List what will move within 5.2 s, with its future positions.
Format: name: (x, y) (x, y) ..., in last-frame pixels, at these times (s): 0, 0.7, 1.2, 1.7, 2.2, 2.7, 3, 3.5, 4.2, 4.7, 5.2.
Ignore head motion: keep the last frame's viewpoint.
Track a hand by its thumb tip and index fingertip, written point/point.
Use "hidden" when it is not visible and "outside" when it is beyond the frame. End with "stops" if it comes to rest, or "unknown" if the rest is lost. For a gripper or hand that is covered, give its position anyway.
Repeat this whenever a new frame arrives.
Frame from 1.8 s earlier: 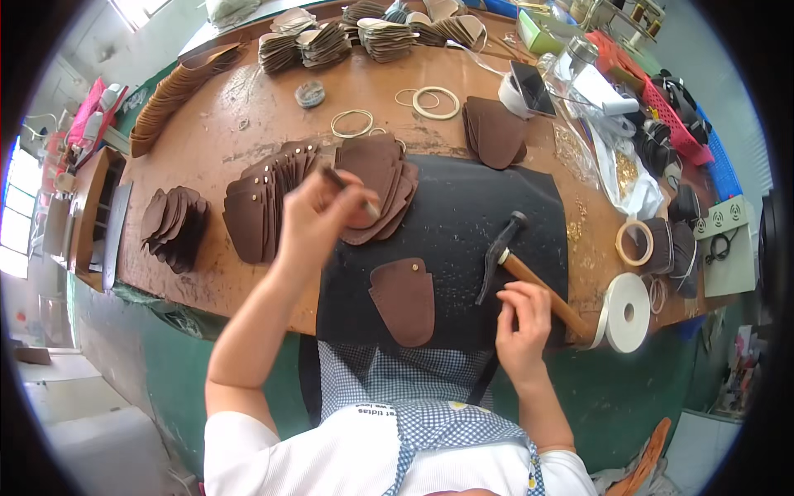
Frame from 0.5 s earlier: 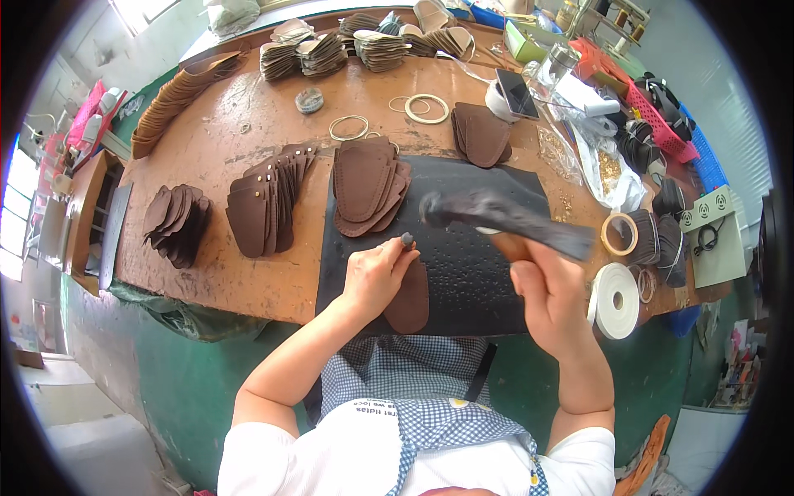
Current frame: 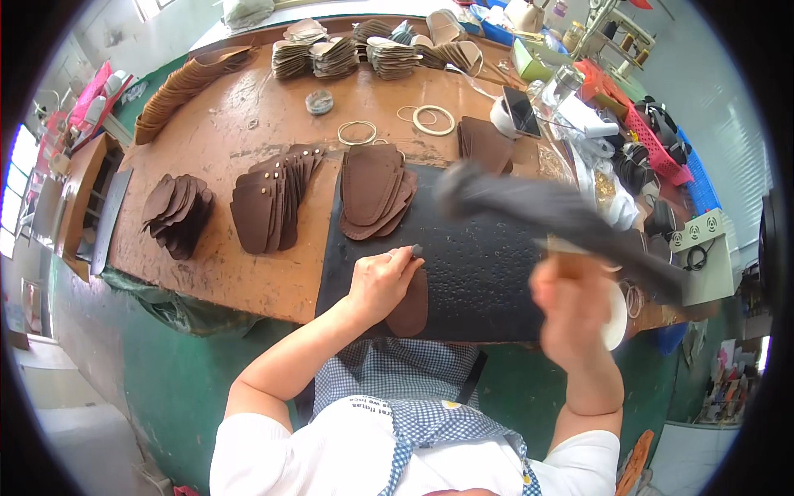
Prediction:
hammer with wooden handle: (567, 254) (504, 276) (509, 282) stops
metal rivet setter punch: (416, 253) (381, 259) (355, 264) (245, 233) (378, 333) (255, 259) (198, 217) (338, 185) (336, 227) (335, 262) (358, 279)
brown leather piece: (408, 299) (401, 297) (384, 293) (284, 248) (386, 288) (371, 291) (244, 225) stops
brown leather piece: (368, 186) (368, 186) (368, 186) (368, 186) (368, 186) (368, 186) (368, 186) (368, 186) (376, 183) (381, 296) (390, 313)
left hand: (419, 262)/(411, 256) (388, 275)/(378, 256) (373, 270)/(362, 265) (269, 238)/(261, 230) (372, 326)/(386, 311) (351, 307)/(355, 303) (220, 203)/(216, 198) (348, 183)/(343, 180) (350, 176)/(343, 164) (371, 279)/(370, 270) (388, 290)/(388, 283)
right hand: (545, 277)/(532, 267) (517, 281)/(519, 274) (561, 235)/(561, 230) (562, 231)/(562, 225) (421, 313)/(416, 298) (415, 304)/(419, 289) (404, 318)/(398, 294) (415, 323)/(411, 310) (544, 256)/(546, 255) (551, 252)/(552, 248) (414, 295)/(412, 289)

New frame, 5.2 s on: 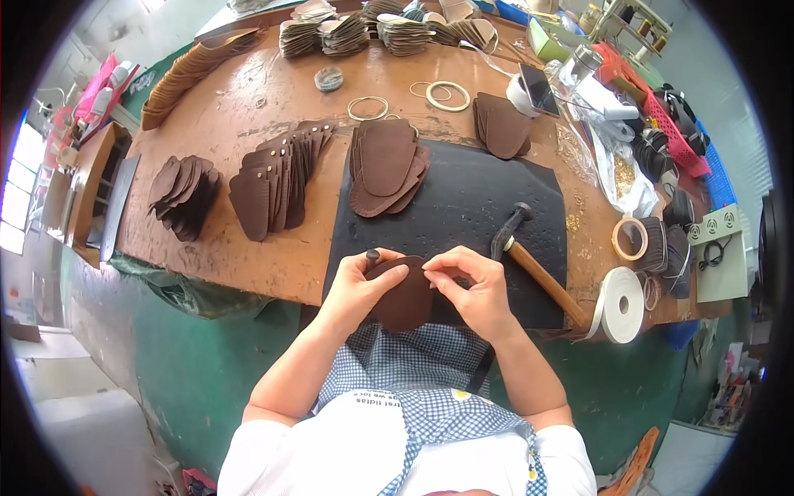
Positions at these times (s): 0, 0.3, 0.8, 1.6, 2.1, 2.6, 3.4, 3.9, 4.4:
metal rivet setter punch: (372, 257) (380, 262) (390, 265) (389, 256) (393, 259) (393, 263) (385, 260) (394, 263) (395, 261)
brown leather piece: (404, 295) (403, 301) (404, 302) (411, 301) (411, 300) (418, 307) (410, 301) stops
left hand: (404, 270)/(404, 262) (409, 273)/(410, 266) (414, 280)/(416, 273) (418, 272)/(415, 266) (422, 281)/(416, 271) (419, 276)/(421, 270) (415, 273)/(413, 267) (419, 280)/(416, 276) (419, 280)/(414, 277)
right hand: (432, 276)/(429, 270) (425, 279)/(425, 271) (430, 279)/(435, 270) (430, 276)/(431, 264) (430, 279)/(431, 264) (435, 275)/(437, 269) (427, 278)/(428, 271) (427, 284)/(438, 255) (427, 282)/(434, 254)

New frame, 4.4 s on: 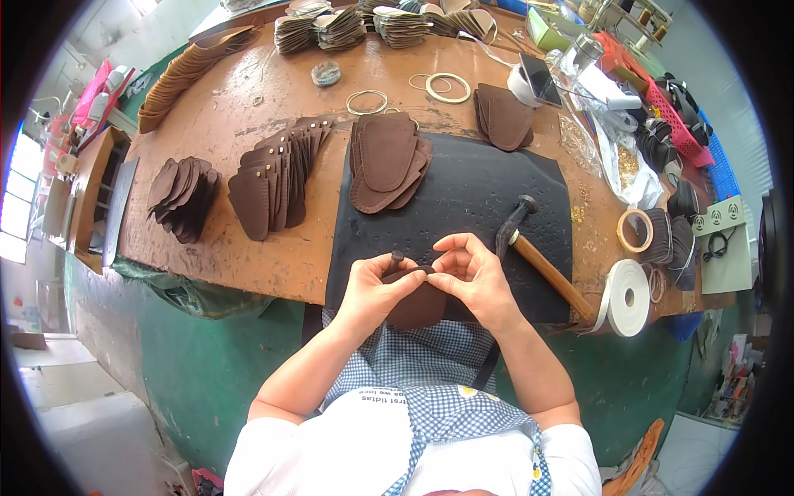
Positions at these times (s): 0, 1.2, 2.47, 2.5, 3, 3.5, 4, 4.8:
brown leather piece: (416, 300) (415, 304) (421, 306) (420, 307) (425, 307) (392, 248) (400, 250) (394, 257)
left hand: (421, 276)/(417, 273) (422, 284)/(417, 284) (427, 277)/(424, 278) (427, 277)/(424, 278) (420, 278)/(417, 274) (396, 283)/(415, 272) (407, 303)/(418, 282) (397, 321)/(417, 286)
right hand: (429, 278)/(436, 249) (430, 290)/(435, 257) (434, 287)/(445, 251) (434, 286)/(445, 251) (432, 281)/(444, 247) (590, 192)/(591, 193) (596, 181)/(596, 181) (434, 274)/(429, 270)

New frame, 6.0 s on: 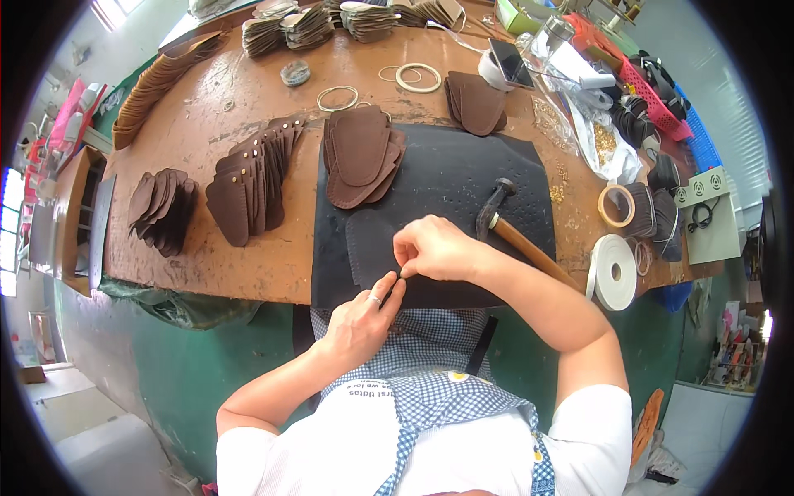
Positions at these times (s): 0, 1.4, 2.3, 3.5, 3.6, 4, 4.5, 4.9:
hammer with wooden handle: (517, 241) (517, 241) (482, 267) (471, 238) (466, 233) (471, 245) (506, 238) (509, 246)
metal rivet setter punch: hidden (360, 248) (364, 220) (395, 231) (402, 230) (401, 233) (358, 223) (342, 255)
brown leather piece: (375, 249) (395, 276) (398, 279) (398, 279) (398, 279) (398, 279) (388, 270) (368, 283)
small brass rivet: hidden (400, 241) (394, 238) hidden hidden hidden (395, 235) (387, 252)
left hand: (382, 318)/(400, 284) (372, 252)/(374, 240) (378, 226)/(379, 219) (407, 234)/(396, 230) (407, 237)/(398, 232) (407, 240)/(395, 234) (356, 230)/(357, 221) (364, 260)/(352, 248)
right hand: (407, 274)/(408, 263) (494, 256)/(487, 249) (486, 275)/(493, 270) (483, 261)/(481, 222) (480, 252)/(476, 215) (481, 263)/(477, 231) (509, 246)/(515, 229) (499, 247)/(504, 227)

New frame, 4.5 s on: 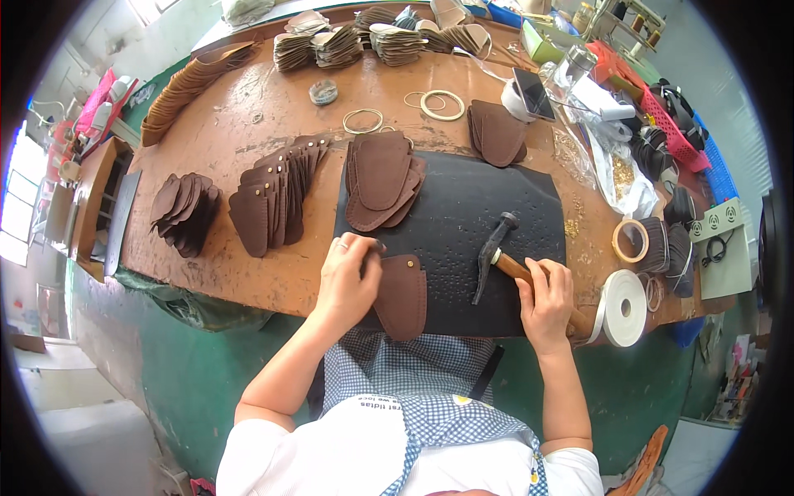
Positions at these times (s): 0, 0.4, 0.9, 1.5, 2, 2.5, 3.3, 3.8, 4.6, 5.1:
metal rivet setter punch: (376, 248) (358, 277) (231, 182) (361, 134) (335, 118) (311, 103) hidden hidden (358, 285) (370, 286)
brown leather piece: (399, 296) (380, 307) (258, 220) stops
brown leather piece: (381, 171) (381, 171) (381, 171) (381, 171) (381, 171) (381, 171) (381, 175) (395, 177) (399, 314) (397, 317)
small brass rivet: (411, 263) (401, 279) (267, 186) hidden hidden hidden hidden hidden hidden hidden
small brass rivet: hidden hidden hidden hidden hidden hidden hidden hidden (503, 255) (429, 293)
left hand: (373, 254)/(375, 246) (378, 284)/(368, 272) (241, 179)/(234, 173) (366, 139)/(356, 136) (378, 157)/(365, 144) (292, 91)/(317, 91) (376, 162)/(366, 143) (371, 159)/(369, 147) (393, 293)/(393, 285) (403, 293)/(401, 288)
right hand: (521, 280)/(528, 264) (511, 281)/(518, 261) (510, 279)/(518, 258) (504, 281)/(512, 260) (498, 282)/(506, 261) (503, 284)/(511, 263) (551, 257)/(557, 249) (569, 239)/(572, 238) (517, 259)/(510, 250) (444, 282)/(432, 276)

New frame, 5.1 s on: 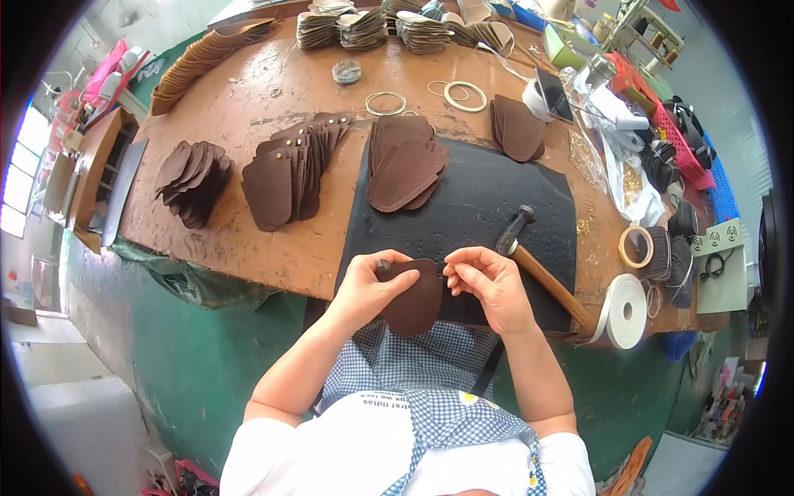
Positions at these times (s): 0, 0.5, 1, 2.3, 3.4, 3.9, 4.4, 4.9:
brown leather piece: (412, 298) (416, 299) (418, 299) (421, 302) (416, 317) (419, 304) stops
left hand: (416, 274)/(413, 270) (421, 274)/(421, 266) (428, 278)/(428, 268) (427, 268)/(430, 265) (434, 285)/(434, 277) (436, 276)/(433, 270) (432, 270)/(431, 266) (432, 271)/(427, 266)
right hand: (459, 266)/(447, 259) (453, 275)/(448, 268) (445, 281)/(443, 273) (441, 277)/(452, 260) (448, 291)/(443, 284) (442, 278)/(445, 252) (440, 279)/(452, 246) (446, 274)/(456, 241)

